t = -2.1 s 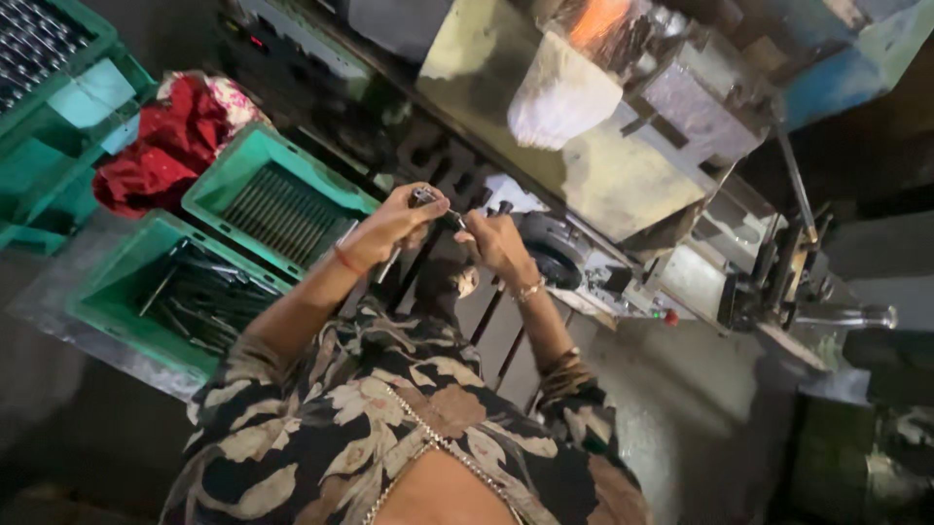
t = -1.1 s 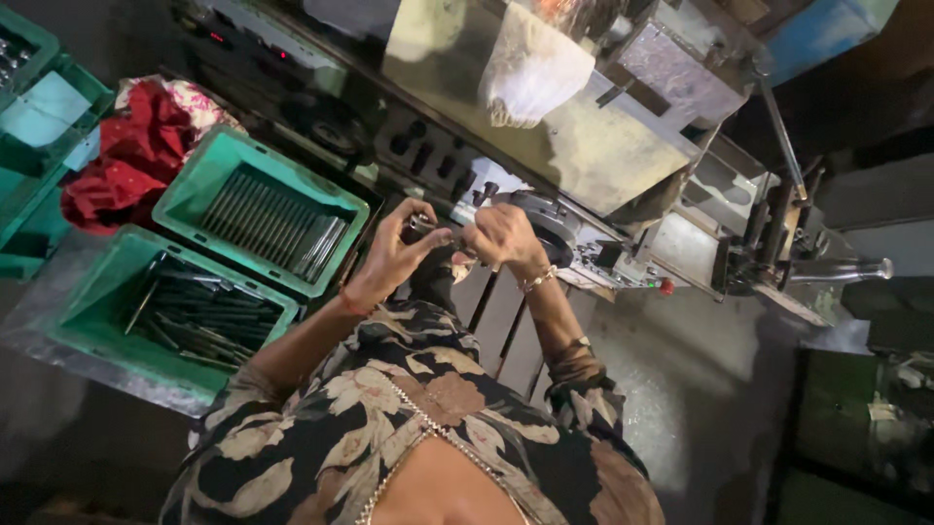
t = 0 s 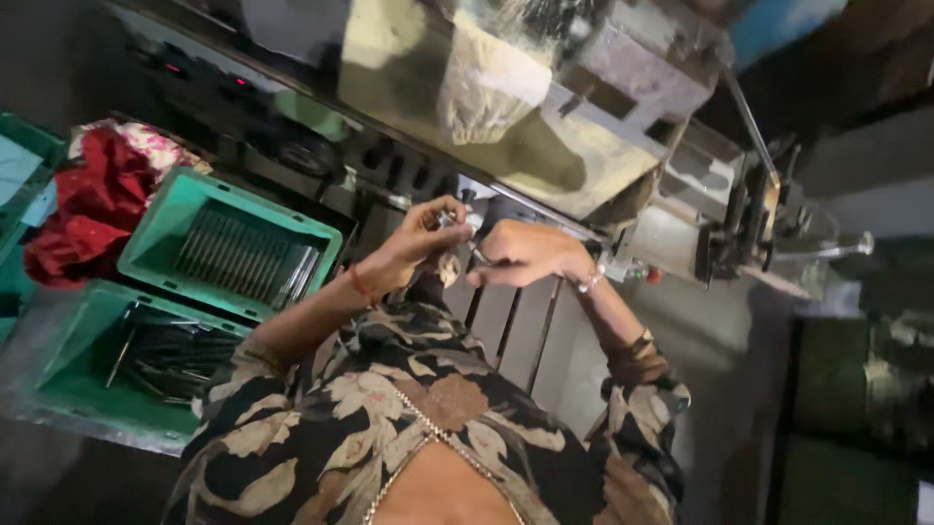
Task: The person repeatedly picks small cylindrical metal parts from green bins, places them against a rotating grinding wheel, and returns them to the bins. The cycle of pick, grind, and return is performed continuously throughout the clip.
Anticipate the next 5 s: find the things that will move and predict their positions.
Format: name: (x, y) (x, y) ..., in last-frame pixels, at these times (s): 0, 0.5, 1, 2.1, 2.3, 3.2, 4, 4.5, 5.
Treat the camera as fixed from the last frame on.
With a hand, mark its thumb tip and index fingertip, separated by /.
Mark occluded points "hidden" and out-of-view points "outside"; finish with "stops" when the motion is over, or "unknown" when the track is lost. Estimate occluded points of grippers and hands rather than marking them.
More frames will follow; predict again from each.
steel rod: (436, 225) (481, 178) (577, 118) (517, 21) (517, 15) outside outside outside outside
metal clamping ring: (444, 219) (495, 168) (641, 78) hidden hidden outside outside outside outside
metal clamping ring: hidden hidden hidden outside outside outside outside outside (431, 17)
small T-handle wrench: (476, 252) (514, 211) (655, 117) hidden hidden hidden hidden hidden hidden
long metal tailstock lever: (750, 127) (750, 127) (750, 127) (722, 144) (720, 149) (733, 134) (736, 129) (734, 132) (752, 125)
left hand: (467, 233)/(460, 227) (517, 189)/(511, 184) (650, 94)/(642, 99) outside outside outside outside outside outside
right hand: (480, 287)/(513, 266) (511, 242)/(539, 236) (641, 123)/(668, 138) (768, 172)/(754, 200) (762, 180)/(747, 208) (783, 166)/(766, 191) (765, 174)/(751, 196) (760, 188)/(745, 204) (667, 264)/(652, 272)

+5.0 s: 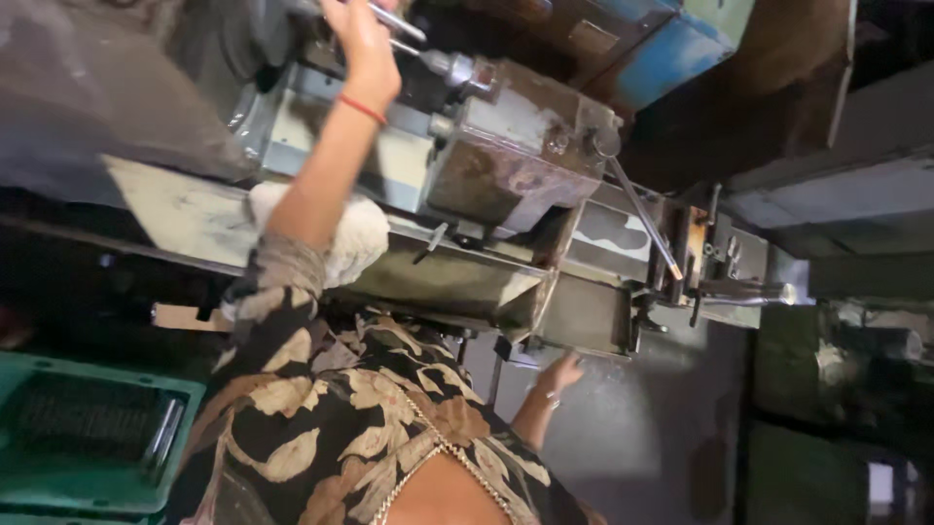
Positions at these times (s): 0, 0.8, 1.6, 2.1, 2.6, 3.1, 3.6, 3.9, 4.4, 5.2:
steel rod: (391, 20) (144, 326) (49, 444) (29, 447) (141, 457) (182, 414) (172, 435) stops
steel rod: hidden hidden hidden hidden hidden hidden hidden hidden (69, 483) (204, 387)
metal clamping ring: (271, 124) (152, 316) (61, 425) (40, 428) (37, 384) (219, 355) (210, 363) (234, 372) (232, 376) (200, 386)
small T-handle wrench: hidden hidden (123, 388) (81, 414) (109, 362) (271, 347) (260, 353) (280, 362) (277, 365) (248, 377)
left hand: outside (178, 300)/(152, 314) (83, 390)/(92, 416) (53, 392)/(69, 417) (128, 385)/(134, 392) (200, 398)/(207, 390) (121, 494)/(124, 494) (145, 476)/(146, 476) (110, 460)/(93, 452) (221, 389)/(205, 354)
right hand: (590, 332)/(579, 336) (361, 308)/(362, 314) (135, 370)/(133, 386) (58, 428)/(62, 413) (110, 370)/(109, 356) (271, 351)/(269, 341) (260, 360)/(262, 348) (278, 368)/(281, 357) (275, 372)/(277, 358) (255, 382)/(251, 369)

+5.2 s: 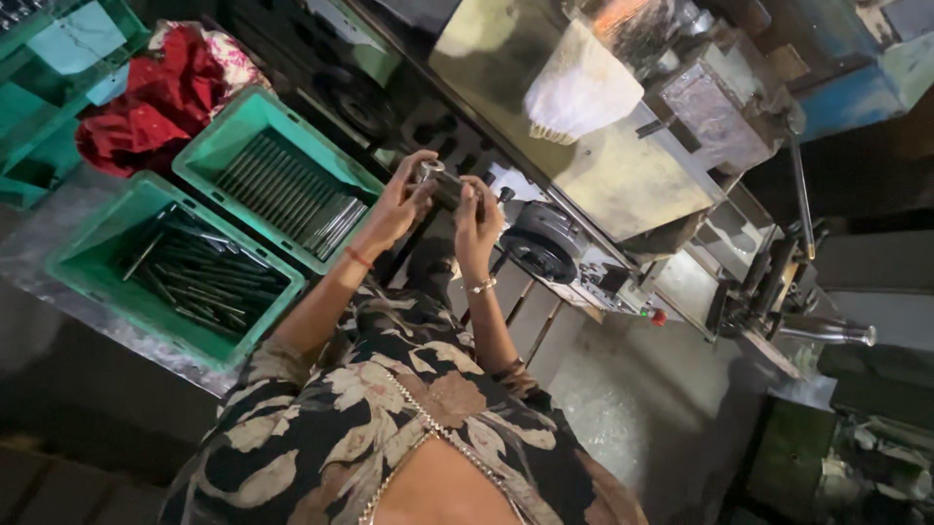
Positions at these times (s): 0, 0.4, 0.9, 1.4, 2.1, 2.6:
steel rod: (420, 181) (430, 225) (408, 233) (455, 199) (491, 178) (459, 214)
metal clamping ring: (429, 172) (442, 221) (447, 180) (464, 191) (502, 169) (498, 173)
small T-handle wrench: (461, 184) (463, 234) (474, 205) (491, 218) (530, 214) (520, 211)
left hand: (435, 187)/(431, 155) (451, 234)/(451, 208) (467, 188)/(456, 191) (494, 201)/(479, 193) (522, 180)/(513, 182) (519, 188)/(513, 191)
right hand: (468, 189)/(464, 181) (470, 208)/(468, 228) (471, 211)/(482, 211) (495, 221)/(499, 217) (518, 221)/(508, 232) (511, 224)/(527, 247)

